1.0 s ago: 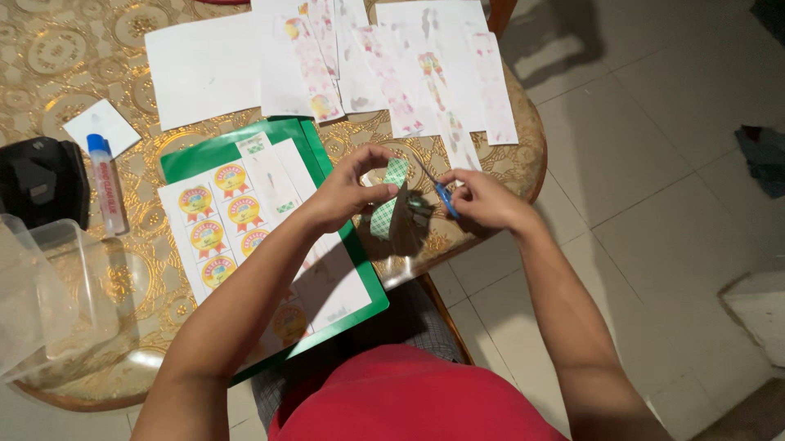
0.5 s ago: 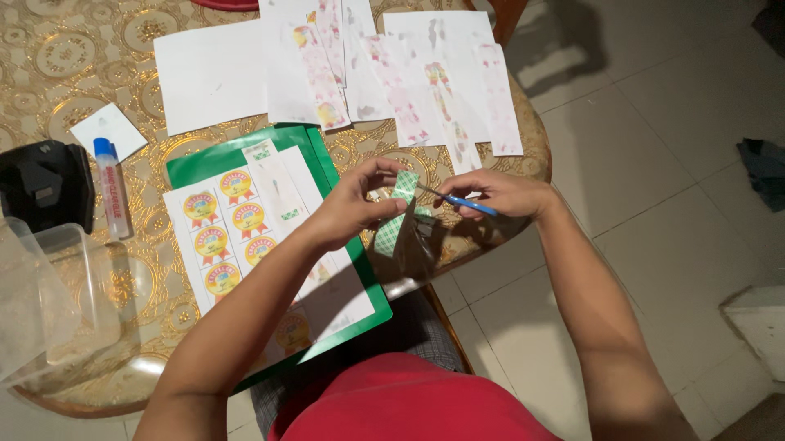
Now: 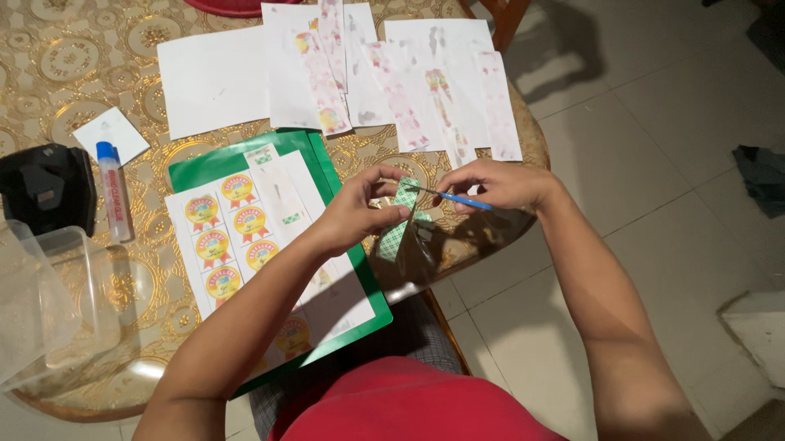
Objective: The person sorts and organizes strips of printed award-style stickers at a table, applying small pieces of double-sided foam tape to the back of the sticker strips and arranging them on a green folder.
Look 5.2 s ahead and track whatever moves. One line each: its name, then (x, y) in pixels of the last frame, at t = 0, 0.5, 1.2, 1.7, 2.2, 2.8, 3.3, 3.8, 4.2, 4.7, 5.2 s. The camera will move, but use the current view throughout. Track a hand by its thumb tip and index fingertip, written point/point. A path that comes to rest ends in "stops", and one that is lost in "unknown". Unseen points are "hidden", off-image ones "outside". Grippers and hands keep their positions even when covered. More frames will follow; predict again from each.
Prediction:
blue-handled scissors: (448, 196) (463, 190) (426, 242) stops
roll of green foam tape: (399, 222) (398, 186) (372, 181) stops
small piece of foam tape: hidden (404, 146) (394, 191) (331, 272) (327, 298) (327, 310) (325, 312) stops
left hand: (406, 214)/(406, 181) (406, 198)/(405, 140) (381, 234)/(387, 191) (288, 318)/(294, 293) (297, 341)/(307, 321) (297, 339)/(307, 320) (304, 338)/(304, 309) (307, 342)/(314, 321) (306, 341)/(313, 321) (307, 341)/(318, 315) (312, 317)/(272, 284)
right hand: (453, 211)/(437, 200) (457, 199)/(454, 194) (410, 195)/(407, 189) (347, 265)/(352, 265) (341, 287)/(346, 289) (340, 300)/(344, 295) (336, 300)/(344, 297) (338, 299)/(346, 298) (340, 299)/(353, 287) (344, 287)/(348, 254) (327, 296)/(336, 239)

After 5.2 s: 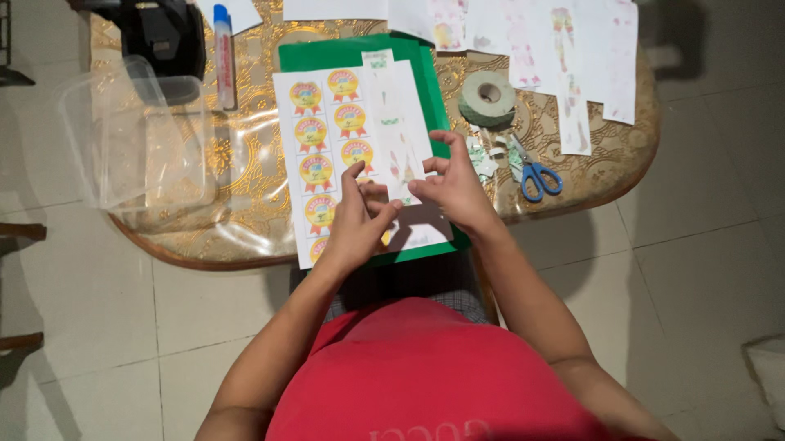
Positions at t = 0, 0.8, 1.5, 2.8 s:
small piece of foam tape: (406, 201) (427, 192) (424, 199) (423, 206)
left hand: (395, 203)/(363, 164) (417, 198)/(386, 163) (417, 200)/(392, 165) (417, 209)/(402, 167)
right hand: (413, 188)/(432, 139) (439, 193)/(456, 158) (428, 201)/(448, 166) (428, 206)/(448, 184)

